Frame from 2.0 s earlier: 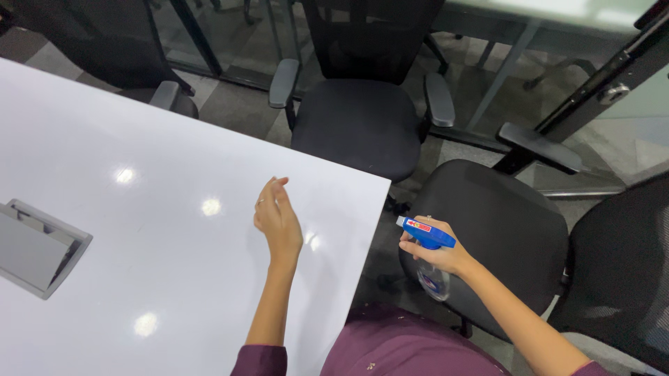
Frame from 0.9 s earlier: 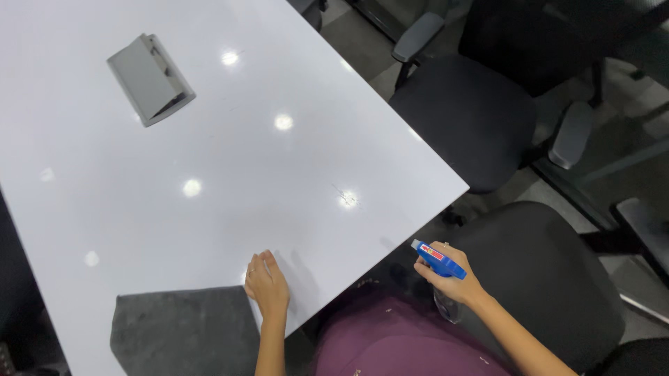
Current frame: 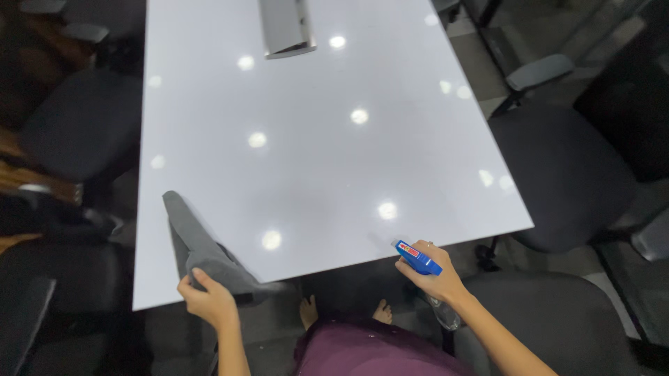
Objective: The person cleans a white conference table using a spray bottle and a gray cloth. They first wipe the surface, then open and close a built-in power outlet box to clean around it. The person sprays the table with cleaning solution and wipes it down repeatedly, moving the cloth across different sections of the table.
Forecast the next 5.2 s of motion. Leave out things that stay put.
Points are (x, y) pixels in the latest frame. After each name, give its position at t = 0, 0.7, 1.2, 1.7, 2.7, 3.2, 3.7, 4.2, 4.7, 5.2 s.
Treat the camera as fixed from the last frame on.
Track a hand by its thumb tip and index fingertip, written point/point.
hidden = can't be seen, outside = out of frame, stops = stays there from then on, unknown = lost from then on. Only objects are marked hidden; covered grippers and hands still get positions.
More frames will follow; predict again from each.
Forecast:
clear spray bottle with blue trigger head: (431, 280) (363, 276) (299, 281) (280, 278) (287, 109) (299, 88) (296, 94) stops
gray cloth: (209, 261) (113, 366) (94, 363) (72, 342) (62, 312) (34, 284) (28, 274) (188, 188) (330, 138) (311, 209)
left hand: (197, 268)/(192, 274) outside outside (8, 331)/(20, 340) outside outside (3, 213)/outside (109, 188)/(104, 166) (112, 256)/(130, 250) (123, 307)/(132, 303)
right hand: (399, 265)/(407, 264) (326, 270)/(338, 266) (254, 281)/(264, 275) (236, 273)/(251, 271) (254, 91)/(259, 80) (271, 69)/(294, 42) (132, 218)/(117, 193) (242, 101)/(245, 114) (344, 93)/(359, 96) (261, 231)/(249, 218)

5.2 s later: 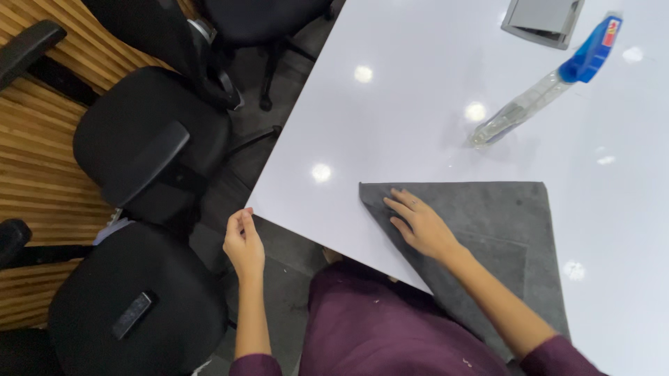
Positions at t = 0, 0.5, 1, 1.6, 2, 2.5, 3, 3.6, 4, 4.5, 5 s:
gray cloth: (481, 251) (425, 229) (379, 187) (360, 202) (357, 202) (370, 178) (378, 215) (384, 215) (384, 215) (373, 231) (333, 210)
left hand: (243, 212)/(248, 209) (239, 186)/(251, 185) (226, 184)/(253, 183) (213, 190)/(242, 186) (219, 182)/(253, 179) (204, 180)/(240, 177) (262, 163)/(264, 158) (335, 200)/(318, 186) (327, 223)/(320, 184) (343, 207)/(318, 180) (311, 209)/(312, 176)
right hand: (394, 221)/(388, 199) (328, 235)/(319, 211) (288, 169)/(280, 148) (270, 229)/(251, 213) (268, 223)/(250, 212) (284, 159)/(278, 138) (286, 209)/(289, 192) (355, 242)/(375, 212) (366, 254)/(376, 225) (292, 315)/(288, 302) (305, 232)/(339, 190)

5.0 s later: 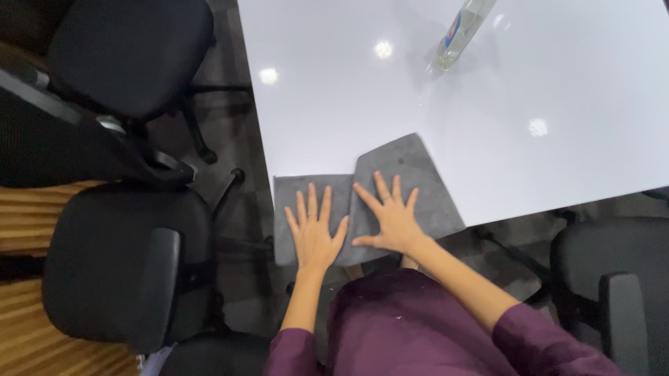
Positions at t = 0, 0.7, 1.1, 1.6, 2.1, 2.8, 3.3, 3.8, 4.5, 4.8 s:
gray cloth: (366, 207) (366, 196) (426, 182) (434, 184) (373, 200) (400, 194) (473, 181) (565, 157) (649, 137) (637, 137)
left hand: (345, 220)/(326, 189) (345, 200)/(311, 179) (407, 178)/(376, 154) (407, 174)/(396, 149) (346, 186)/(336, 163) (385, 183)/(359, 158) (460, 165)/(433, 140) (545, 152)/(517, 127) (640, 147)/(624, 113) (624, 146)/(611, 112)
right hand: (353, 243)/(358, 186) (365, 213)/(375, 175) (429, 190)/(446, 155) (443, 182)/(461, 157) (384, 200)/(396, 173) (412, 194)/(413, 167) (488, 173)/(489, 147) (589, 147)/(590, 120) outside (659, 125)/outside

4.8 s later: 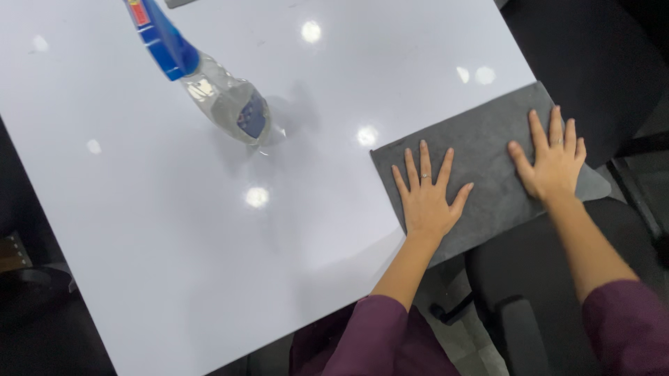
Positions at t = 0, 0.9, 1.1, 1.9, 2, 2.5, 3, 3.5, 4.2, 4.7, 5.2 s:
gray cloth: (486, 169) (347, 231) (309, 252) (205, 305) (198, 309) (195, 315) (189, 326) (201, 325) (304, 276) (349, 251) (356, 260)
left hand: (470, 187)/(450, 151) (310, 247)/(287, 214) (269, 267)/(245, 235) (162, 337)/(136, 312) (156, 340)/(131, 314) (175, 328)/(133, 310) (147, 340)/(115, 324) (196, 325)/(184, 303) (298, 284)/(284, 259) (343, 278)/(327, 252) (339, 276)/(318, 249)
right hand: (509, 148)/(532, 115) (354, 217)/(380, 179) (318, 234)/(344, 197) (207, 306)/(228, 263) (199, 314)/(222, 266) (194, 324)/(189, 279) (168, 345)/(158, 307) (207, 328)/(191, 302) (316, 274)/(319, 232) (364, 260)/(378, 202) (376, 272)/(392, 213)

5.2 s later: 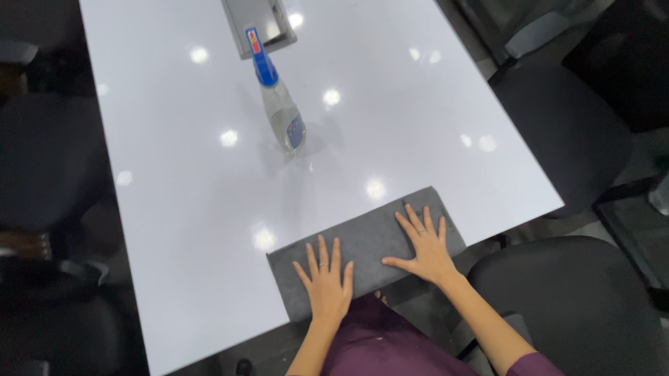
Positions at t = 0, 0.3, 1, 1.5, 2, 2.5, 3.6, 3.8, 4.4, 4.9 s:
clear spray bottle with blue trigger head: (278, 102) (278, 102) (278, 102) (324, 124) (489, 120) (567, 170) (514, 168) (509, 167) (436, 167) (337, 191)
left hand: (351, 265)/(334, 240) (345, 273)/(329, 247) (281, 65)/(232, 52) (278, 81)/(277, 69) (352, 136)/(339, 122) (396, 172)/(363, 141) (341, 185)/(299, 161) (332, 193)/(291, 170) (280, 230)/(233, 216) (225, 270)/(171, 271)
right hand: (384, 264)/(398, 213) (384, 260)/(396, 211) (282, 117)/(305, 41) (293, 117)/(296, 88) (479, 87)/(471, 75) (522, 135)/(523, 136) (471, 144)/(470, 136) (464, 147)/(468, 142) (384, 163)/(384, 154) (283, 202)/(292, 194)

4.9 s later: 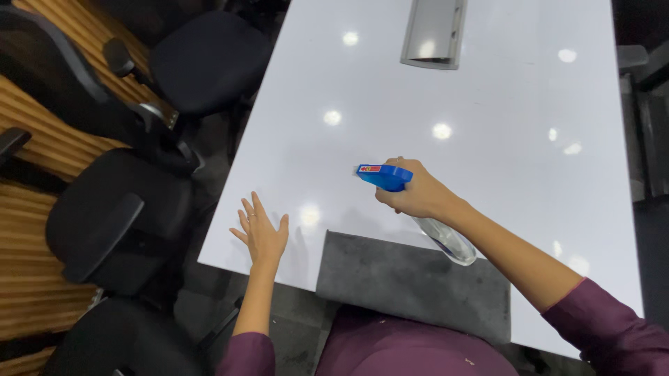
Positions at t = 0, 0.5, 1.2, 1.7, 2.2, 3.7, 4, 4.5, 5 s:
clear spray bottle with blue trigger head: (420, 213) (474, 222) (653, 318) outside outside outside outside outside hidden
gray cloth: (413, 282) (413, 282) (413, 282) (413, 282) (413, 282) (413, 282) (413, 282) (399, 278) (416, 281)
right hand: (377, 195)/(387, 193) (431, 197)/(431, 190) (644, 294)/(648, 281) outside outside outside outside (482, 297)/(489, 281) (474, 261)/(486, 237)

